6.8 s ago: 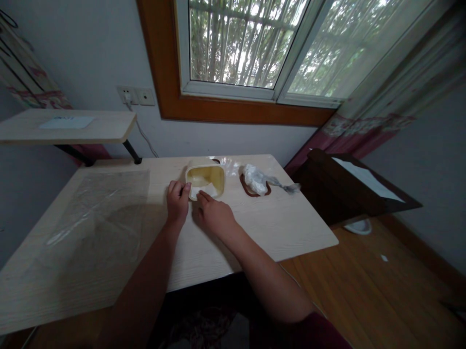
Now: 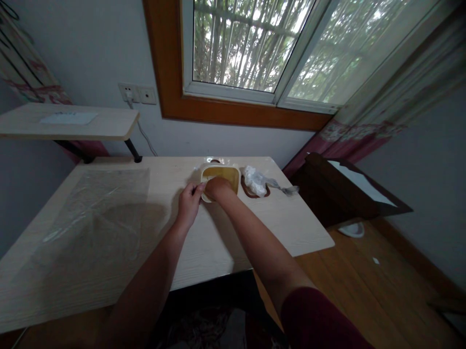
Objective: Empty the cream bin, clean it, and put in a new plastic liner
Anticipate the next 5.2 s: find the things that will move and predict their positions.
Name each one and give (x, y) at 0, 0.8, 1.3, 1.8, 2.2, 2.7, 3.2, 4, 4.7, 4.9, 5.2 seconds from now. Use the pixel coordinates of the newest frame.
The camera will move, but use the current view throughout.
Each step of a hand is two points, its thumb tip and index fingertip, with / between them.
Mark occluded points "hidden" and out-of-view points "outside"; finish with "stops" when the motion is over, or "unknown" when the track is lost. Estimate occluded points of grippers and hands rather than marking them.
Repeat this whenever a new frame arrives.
white cleaning wipe: (203, 182) (205, 180) (212, 191) (212, 187) (206, 191) (209, 189) (210, 189) (215, 185) (207, 194) (212, 189) (207, 194)

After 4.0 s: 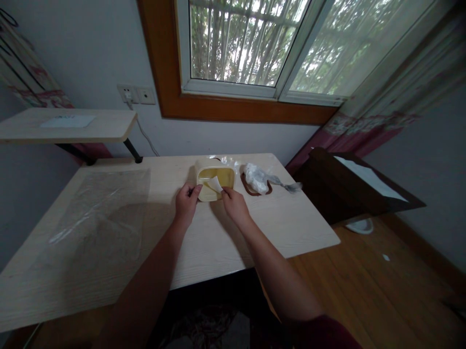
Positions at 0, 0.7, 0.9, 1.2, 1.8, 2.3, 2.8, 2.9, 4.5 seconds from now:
white cleaning wipe: (214, 184) (206, 193) (212, 188) (207, 193) (209, 193) (210, 190) (205, 190) (203, 190) hidden
right hand: (224, 192)/(218, 190) (211, 208)/(208, 193) (219, 205)/(215, 191) (209, 208)/(205, 193) (210, 209)/(206, 193) (217, 206)/(211, 192) (213, 202)/(206, 191) (210, 201)/(202, 190) unknown

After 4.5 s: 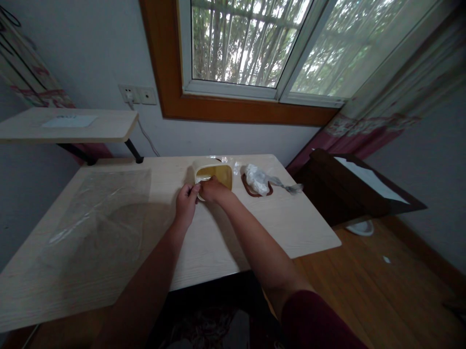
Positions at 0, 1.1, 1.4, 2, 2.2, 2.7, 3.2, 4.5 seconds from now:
white cleaning wipe: hidden (203, 182) (205, 178) (204, 178) (205, 178) (201, 180) (203, 179) (206, 196)

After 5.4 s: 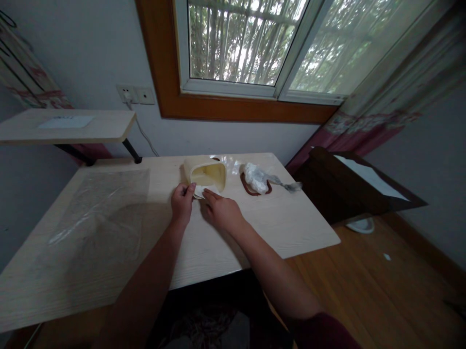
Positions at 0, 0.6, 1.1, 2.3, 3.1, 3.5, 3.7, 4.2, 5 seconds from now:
white cleaning wipe: (202, 191) (204, 190) (201, 190) (207, 185) (211, 185) (203, 190) (209, 186) stops

